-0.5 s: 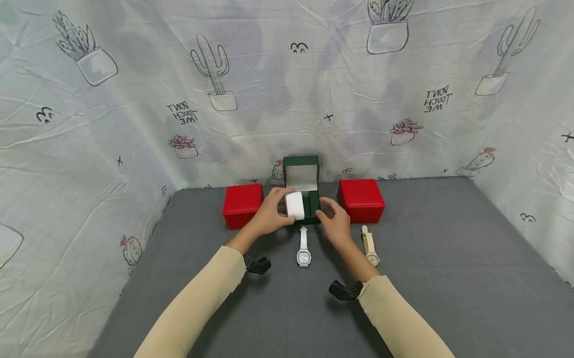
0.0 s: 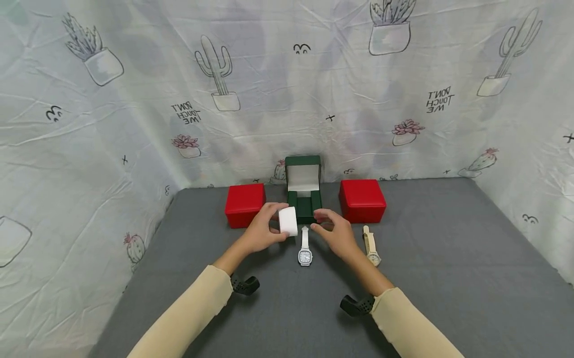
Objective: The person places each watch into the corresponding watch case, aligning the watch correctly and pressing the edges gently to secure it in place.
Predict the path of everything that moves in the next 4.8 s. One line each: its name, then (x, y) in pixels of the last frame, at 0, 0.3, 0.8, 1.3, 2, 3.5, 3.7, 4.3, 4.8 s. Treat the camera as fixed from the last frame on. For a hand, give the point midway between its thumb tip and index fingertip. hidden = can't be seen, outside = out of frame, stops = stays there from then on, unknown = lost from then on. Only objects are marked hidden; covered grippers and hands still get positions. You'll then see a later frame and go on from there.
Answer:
white watch cushion: (288, 222) (285, 229) (287, 237) (290, 238) (301, 240) (304, 226) (304, 226) (311, 226) (312, 220)
white wristwatch: (305, 253) (305, 253) (305, 254) (309, 252) (314, 248) (312, 226) (311, 226) (312, 225) (312, 220)
left hand: (286, 221) (282, 229) (284, 236) (288, 237) (299, 241) (302, 227) (302, 227) (307, 225) (305, 220)
right hand: (311, 221) (303, 237) (297, 248) (300, 248) (303, 244) (306, 212) (305, 213) (308, 215) (308, 210)

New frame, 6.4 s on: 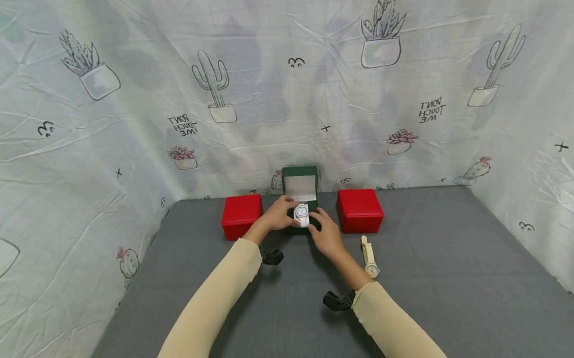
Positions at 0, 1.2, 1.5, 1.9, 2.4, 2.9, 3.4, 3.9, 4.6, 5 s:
green watch box: (300, 200) (302, 202) (302, 204) (303, 211) stops
left hand: (297, 213) (283, 174) (284, 180) (286, 198) (287, 210) (295, 204) (333, 197) (345, 205) stops
right hand: (307, 220) (309, 219) (315, 215) (324, 208) (320, 212) (322, 206) (358, 191) (378, 203) (371, 212) (376, 213)

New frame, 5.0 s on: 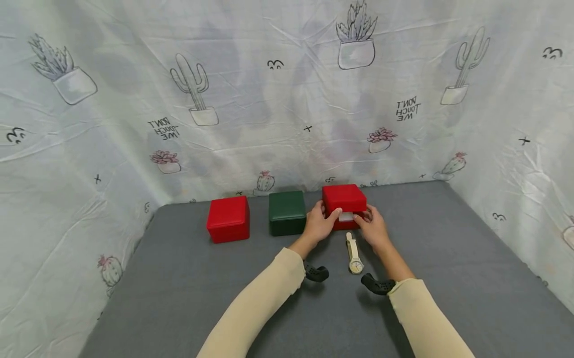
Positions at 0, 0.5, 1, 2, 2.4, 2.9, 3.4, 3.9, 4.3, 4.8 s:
white watch cushion: (346, 217) (346, 217) (347, 211) (350, 207) (348, 204) (335, 223) (328, 234) (330, 241) (333, 243) (340, 244)
beige wristwatch: (354, 259) (354, 259) (354, 259) (354, 259) (354, 259) (354, 259) (354, 256) (354, 254) (355, 255) (357, 246)
left hand: (331, 206) (324, 189) (341, 206) (347, 205) (348, 203) (335, 221) (329, 232) (332, 239) (336, 242) (342, 243)
right hand: (359, 211) (360, 211) (363, 211) (363, 212) (364, 210) (360, 221) (349, 251) (349, 251) (354, 243) (350, 231)

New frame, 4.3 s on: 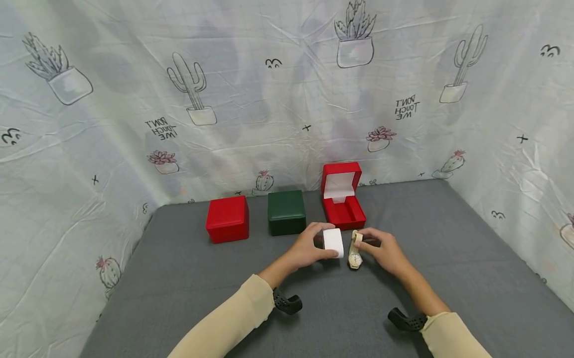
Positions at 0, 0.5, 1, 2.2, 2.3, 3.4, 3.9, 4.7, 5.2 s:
beige wristwatch: (355, 255) (357, 246) (350, 243) (342, 235) (341, 235) (344, 235) (343, 239) (342, 235) (344, 234)
right hand: (354, 242) (350, 231) (343, 231) (341, 230) (341, 230) (342, 235) (338, 238) (341, 235) (342, 232)

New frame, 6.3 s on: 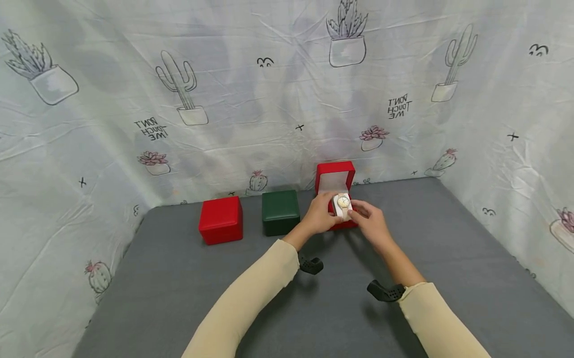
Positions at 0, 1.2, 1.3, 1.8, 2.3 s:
left hand: (341, 206) (332, 197) (324, 187) (322, 168) (325, 179)
right hand: (347, 206) (349, 212) (349, 211) (349, 212) (363, 200)

